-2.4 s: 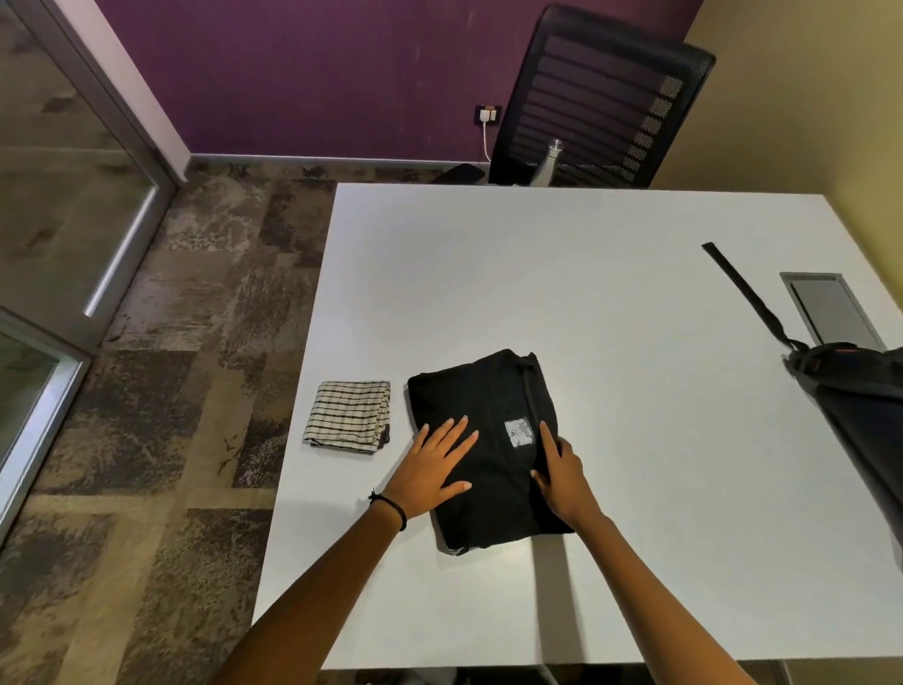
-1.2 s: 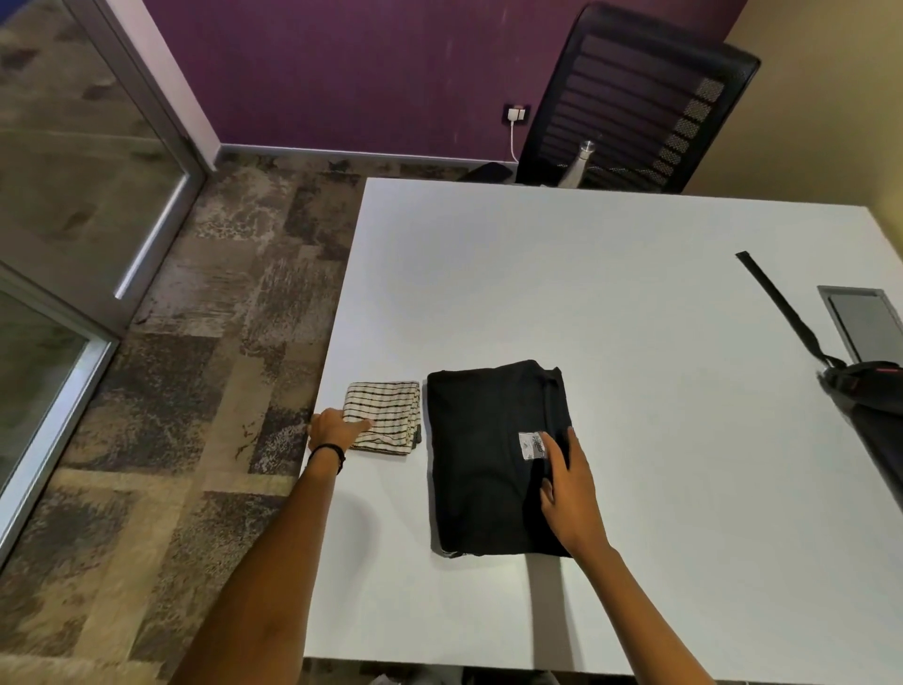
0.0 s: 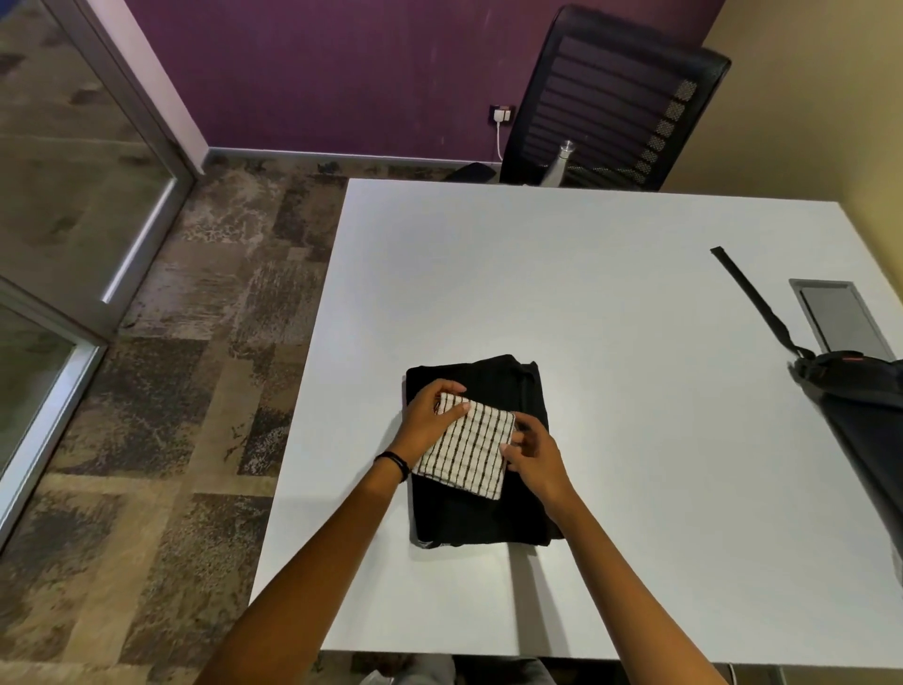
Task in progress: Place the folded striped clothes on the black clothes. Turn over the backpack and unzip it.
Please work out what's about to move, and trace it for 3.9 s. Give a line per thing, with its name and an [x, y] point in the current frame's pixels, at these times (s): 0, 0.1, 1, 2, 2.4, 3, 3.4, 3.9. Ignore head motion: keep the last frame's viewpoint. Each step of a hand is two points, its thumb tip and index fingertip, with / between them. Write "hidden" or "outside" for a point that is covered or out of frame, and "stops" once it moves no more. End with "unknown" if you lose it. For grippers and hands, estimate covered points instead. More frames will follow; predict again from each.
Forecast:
black backpack with orange lining: [864, 421] [864, 421] [864, 421] [864, 421] [864, 421] [864, 421] [864, 421] outside
left hand: [465, 408]/[463, 391] [461, 413]/[459, 382] [470, 452]/[458, 406] [445, 449]/[441, 403] [449, 444]/[442, 400] [680, 382]/[677, 351] outside outside
right hand: [503, 443]/[507, 416] [506, 436]/[508, 414] [481, 451]/[499, 414] [449, 457]/[474, 414] [463, 458]/[478, 413] [768, 410]/[796, 371] outside outside

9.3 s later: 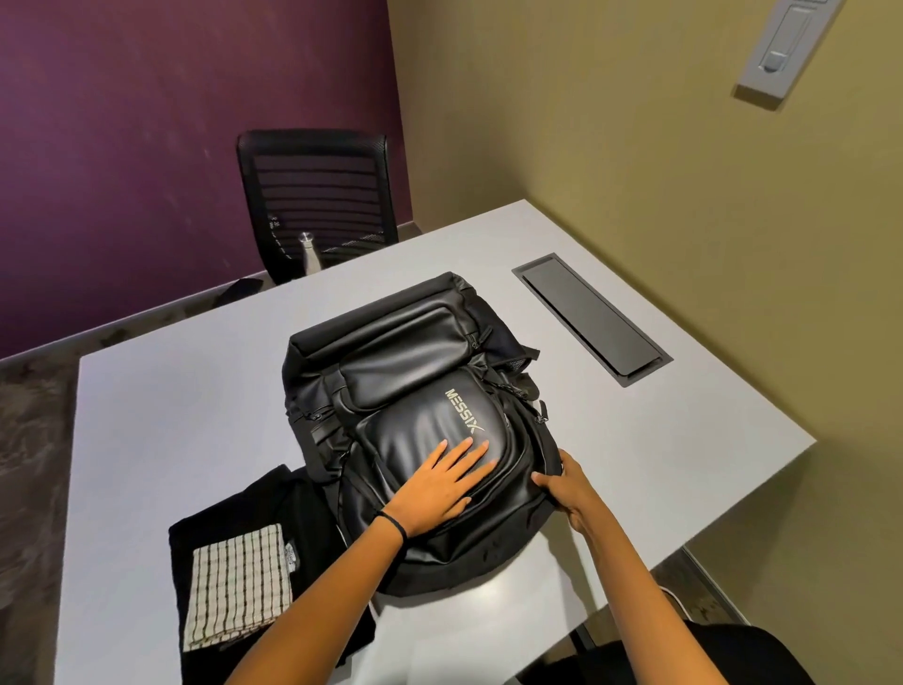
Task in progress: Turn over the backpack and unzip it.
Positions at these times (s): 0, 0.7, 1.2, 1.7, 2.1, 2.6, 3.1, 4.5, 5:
left hand: [458, 512]/[485, 466] [438, 489]/[492, 455] [424, 483]/[479, 452] [426, 490]/[476, 462] [428, 496]/[480, 469] [418, 472]/[480, 456] [424, 474]/[478, 452] [437, 470]/[441, 463] [431, 523]/[407, 518]
right hand: [533, 476]/[539, 453] [542, 432]/[522, 418] [526, 445]/[510, 414] [512, 436]/[501, 413] [527, 428]/[522, 431] [553, 469]/[547, 466] [510, 515]/[517, 505] [486, 472]/[477, 455] [480, 472]/[479, 461]

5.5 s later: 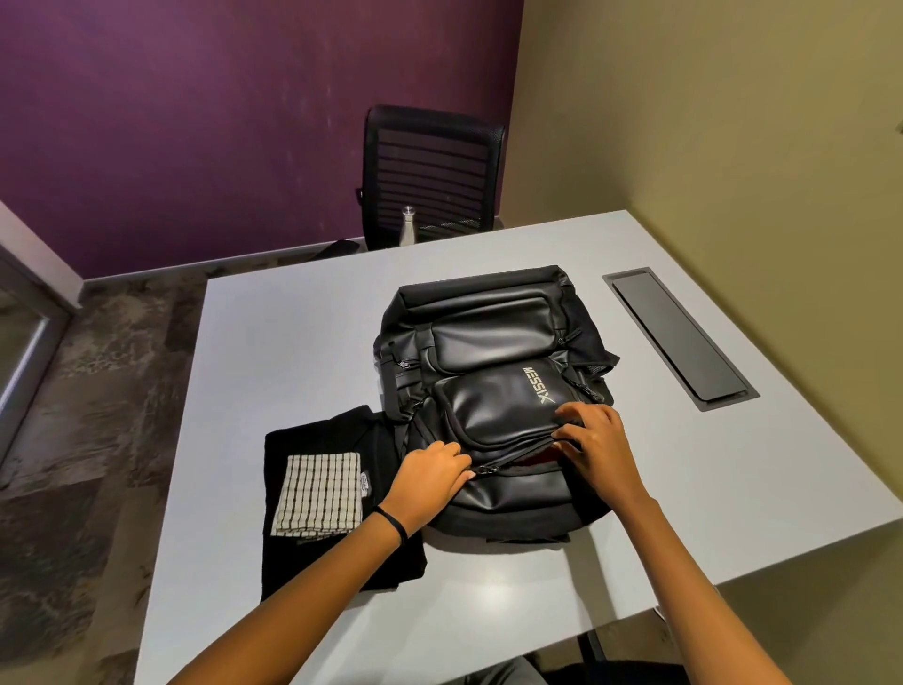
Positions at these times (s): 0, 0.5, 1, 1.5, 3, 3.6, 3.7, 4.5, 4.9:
left hand: [465, 487]/[455, 484] [413, 450]/[400, 459] [425, 451]/[415, 466] [414, 454]/[408, 465] [461, 480]/[470, 431] [456, 418]/[471, 404] [454, 405]/[470, 395] [433, 481]/[453, 462] [279, 487]/[278, 462]
right hand: [555, 449]/[557, 441] [560, 454]/[558, 443] [471, 474]/[473, 462] [473, 499]/[474, 488] [468, 447]/[473, 455] [484, 507]/[487, 492] [494, 530]/[499, 532] [433, 484]/[428, 486] [350, 491]/[341, 454]

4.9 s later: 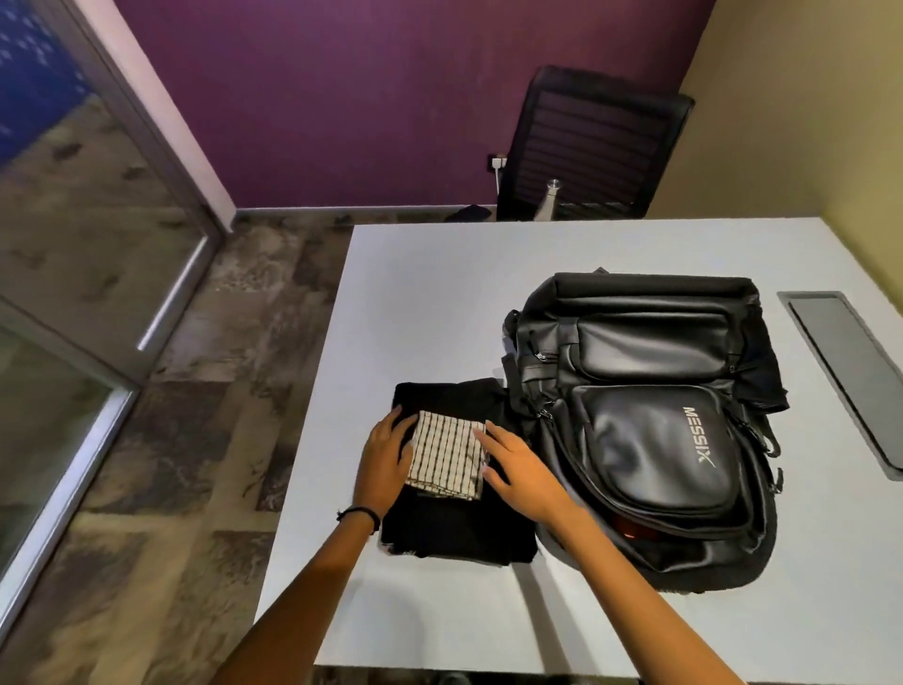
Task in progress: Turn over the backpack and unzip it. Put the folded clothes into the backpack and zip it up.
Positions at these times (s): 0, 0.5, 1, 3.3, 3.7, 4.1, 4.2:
folded black garment: [459, 473] [451, 469] [448, 468] [503, 449] [554, 442] [561, 441] [563, 440]
folded white striped cloth: [446, 455] [446, 455] [447, 448] [506, 408] [575, 406] [560, 416] [562, 421]
left hand: [411, 439]/[412, 414] [395, 457]/[392, 454] [395, 440]/[409, 459] [444, 532]/[428, 546] [501, 342]/[518, 343] [533, 372]/[503, 351] [548, 393]/[513, 356]
right hand: [481, 463]/[476, 423] [442, 486]/[437, 442] [431, 445]/[446, 422] [559, 394]/[581, 378] [605, 418]/[615, 408] [592, 416]/[654, 378] [593, 417]/[660, 377]

